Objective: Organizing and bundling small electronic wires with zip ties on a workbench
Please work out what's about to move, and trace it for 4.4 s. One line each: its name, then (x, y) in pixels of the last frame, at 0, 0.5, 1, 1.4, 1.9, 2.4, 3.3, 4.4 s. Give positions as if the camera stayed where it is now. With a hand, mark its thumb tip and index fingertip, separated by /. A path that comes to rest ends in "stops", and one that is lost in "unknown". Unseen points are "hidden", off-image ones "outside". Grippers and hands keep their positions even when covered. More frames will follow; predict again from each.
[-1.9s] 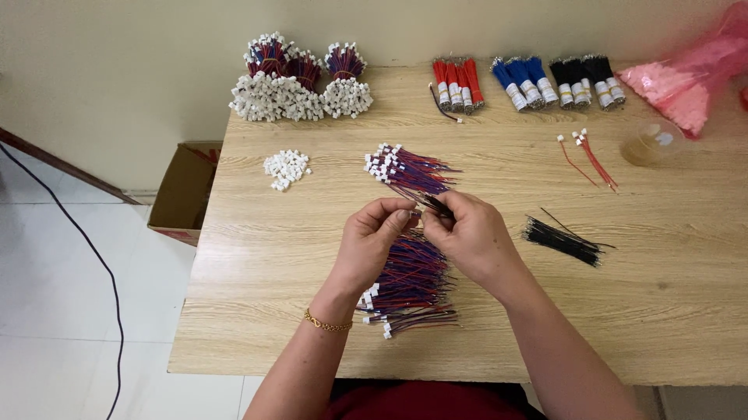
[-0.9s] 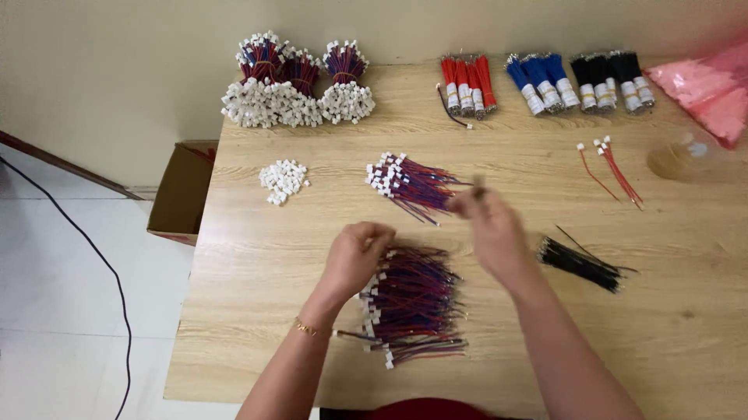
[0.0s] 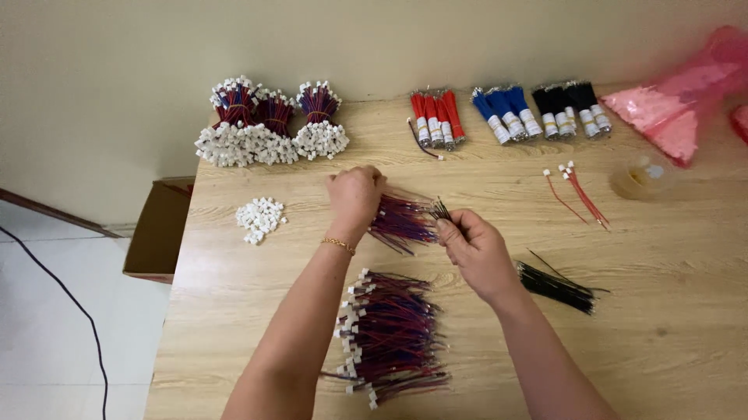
bunch of black wires: (444, 213) (437, 261) (420, 299) (422, 300) (420, 300) (413, 291) (407, 276) (398, 254)
red and blue wire with white connector: (400, 191) (408, 246) (394, 297) (393, 297) (395, 293) (390, 288) (387, 275) (386, 256)
left hand: (381, 179)/(377, 180) (393, 247)/(394, 232) (382, 293)/(387, 282) (373, 290)/(380, 276) (373, 285)/(381, 273) (370, 283)/(378, 270) (373, 271)/(378, 261) (379, 254)/(381, 246)
right hand: (444, 223)/(439, 229) (422, 263)/(423, 262) (397, 304)/(399, 297) (401, 307)/(404, 300) (398, 303)/(407, 295) (393, 299)/(403, 291) (390, 284)/(397, 278) (385, 257)/(393, 253)

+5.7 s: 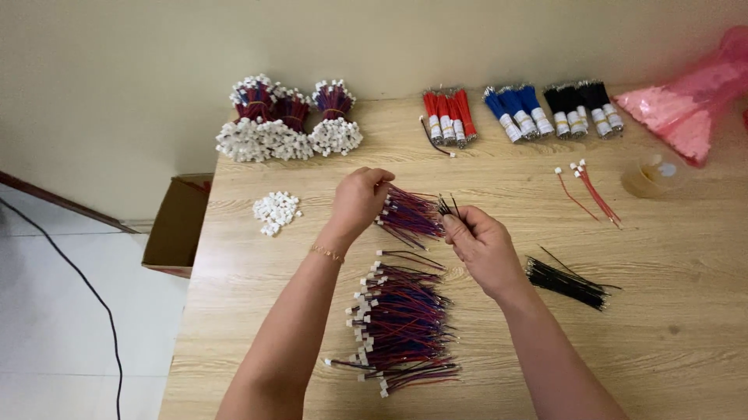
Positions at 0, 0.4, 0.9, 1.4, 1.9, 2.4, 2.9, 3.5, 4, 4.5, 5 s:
bunch of black wires: (450, 211) (434, 255) (437, 270) (434, 280) (426, 275) (468, 225) (449, 207) (445, 214) (429, 270) (432, 280) (431, 285)
red and blue wire with white connector: (400, 190) (417, 233) (409, 253) (409, 255) (407, 259) (407, 258) (409, 258) (409, 258) (409, 258) hidden hidden
red and blue wire with white connector: hidden hidden hidden hidden hidden hidden (395, 189) (406, 178) (410, 261) (401, 273) (403, 276)
left hand: (388, 187)/(392, 180) (404, 250)/(404, 237) (387, 265)/(391, 251) (386, 267)/(393, 255) (396, 269)/(401, 257) (381, 265)/(388, 256) (381, 178)/(381, 175) (383, 186)/(384, 174) (401, 262)/(403, 253) (382, 261)/(393, 261) (385, 261)/(396, 268)
right hand: (447, 218)/(442, 224) (416, 251)/(414, 256) (414, 274)/(414, 270) (409, 283)/(411, 277) (407, 280)/(412, 272) (455, 227)/(443, 233) (451, 212)/(445, 222) (438, 220)/(434, 225) (411, 269)/(407, 268) (411, 285)/(414, 281) (408, 291)/(413, 285)

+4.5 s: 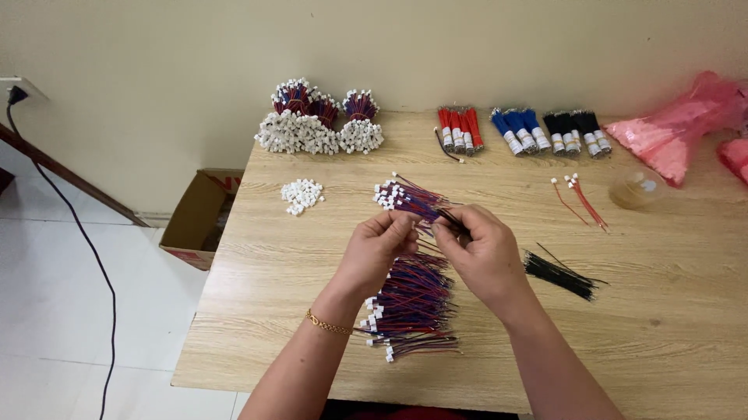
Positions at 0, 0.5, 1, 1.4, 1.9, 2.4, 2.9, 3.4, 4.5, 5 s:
bunch of black wires: (455, 223) (453, 228) (449, 226) (450, 207) (457, 199) (455, 195) (445, 224) (456, 228) (452, 227) (447, 228)
red and blue wire with white connector: (414, 186) (414, 186) (414, 186) (414, 186) (412, 179) (412, 179) (431, 218) (432, 229) (426, 227) (426, 227)
left hand: (410, 216)/(418, 219) (412, 216)/(420, 225) (424, 218)/(429, 226) (414, 226)/(411, 232) (396, 173)/(399, 168) (392, 171)/(393, 171) (418, 219)/(422, 213) (426, 232)/(428, 228) (408, 219)/(417, 218) (409, 220)/(419, 219)
right hand: (437, 227)/(440, 224) (434, 232)/(438, 228) (433, 232)/(438, 229) (443, 212)/(436, 216) (457, 201)/(454, 211) (454, 203)/(450, 206) (435, 223)/(432, 219) (435, 234)/(435, 227) stops

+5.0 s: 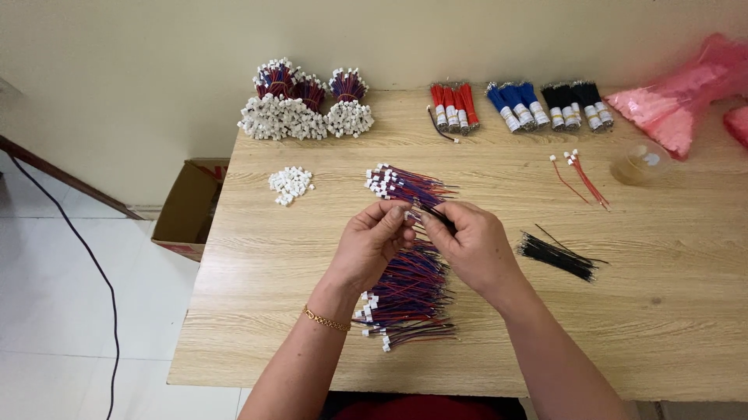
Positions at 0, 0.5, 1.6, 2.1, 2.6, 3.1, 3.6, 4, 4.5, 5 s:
bunch of black wires: (438, 217) (436, 217) (449, 178) (449, 178) (456, 181) (453, 211) (448, 219) (447, 222) (443, 223) (438, 210)
red and blue wire with white connector: hidden hidden (402, 169) (407, 167) (412, 142) (429, 204) (419, 223) (418, 224) stops
left hand: (398, 209)/(409, 207) (399, 210)/(408, 208) (388, 161)/(388, 156) (388, 169)/(388, 166) (395, 157)/(396, 147) (424, 202)/(425, 195) (402, 214)/(413, 216) (403, 209)/(417, 214) (413, 211)/(420, 220) (409, 221)/(412, 228)
right hand: (427, 220)/(427, 222) (420, 221)/(425, 223) (451, 184)/(449, 197) (447, 183)/(444, 185) (446, 192)/(445, 188) (432, 213)/(434, 207) (426, 227)/(428, 222) (422, 230)/(427, 226) (427, 230)/(432, 228) (430, 210)/(429, 216)

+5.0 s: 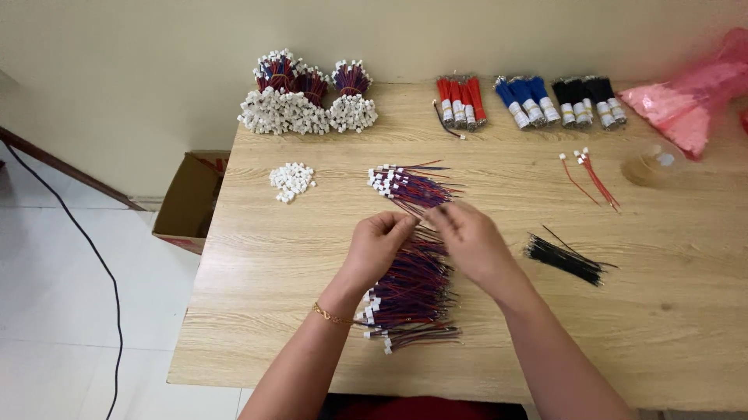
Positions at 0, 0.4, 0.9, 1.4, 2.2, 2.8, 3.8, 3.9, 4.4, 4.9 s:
bunch of black wires: (442, 210) (465, 173) (453, 179) (445, 205) (456, 220) (441, 229) (429, 225) (429, 223) (422, 215) (462, 173)
red and blue wire with white connector: hidden hidden (407, 151) (426, 203) (418, 227) (416, 226) (415, 222) (415, 220) (410, 214) (415, 213)
red and blue wire with white connector: (422, 166) (422, 166) (422, 166) (422, 166) (422, 166) (422, 166) (422, 166) (422, 166) (422, 166) (417, 151)
left hand: (412, 220)/(415, 227) (385, 167)/(383, 161) (386, 156)/(385, 154) (418, 204)/(421, 197) (395, 214)/(403, 203) (397, 214)/(408, 210) (403, 212)/(410, 206) (403, 210)/(411, 205) (402, 206)/(408, 203) (394, 163)/(389, 157)
right hand: (434, 210)/(433, 216) (460, 177)/(453, 187) (449, 186)/(449, 183) (430, 207)/(430, 205) (434, 227)/(435, 222) (425, 233)/(426, 230) (419, 228)/(423, 222) (420, 226)/(423, 221) (415, 216)/(415, 212) (456, 174)/(454, 186)

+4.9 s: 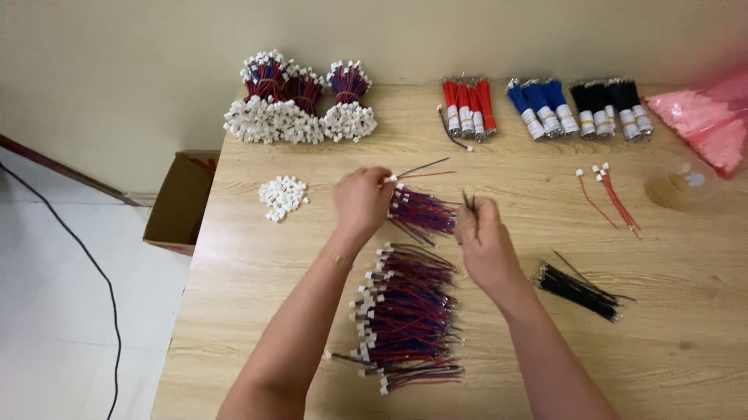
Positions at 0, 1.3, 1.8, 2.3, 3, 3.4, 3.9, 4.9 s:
bunch of black wires: (471, 205) (461, 280) (458, 288) (458, 285) (447, 272) (442, 268) (476, 224) (467, 226)
red and blue wire with white connector: (421, 170) (428, 264) (423, 274) (424, 268) (421, 263) (422, 265) (416, 260) hidden
left hand: (394, 184)/(390, 176) (413, 277)/(417, 263) (403, 279)/(412, 262) (403, 273)/(413, 260) (404, 268)/(413, 255) (412, 268)/(422, 256) (388, 244)/(392, 234) (422, 204)/(425, 196)
right hand: (464, 208)/(461, 218) (434, 281)/(434, 273) (434, 298)/(436, 294) (434, 290)/(435, 288) (432, 280)/(437, 279) (428, 280)/(431, 277) (467, 230)/(458, 234) (456, 228)/(454, 227)

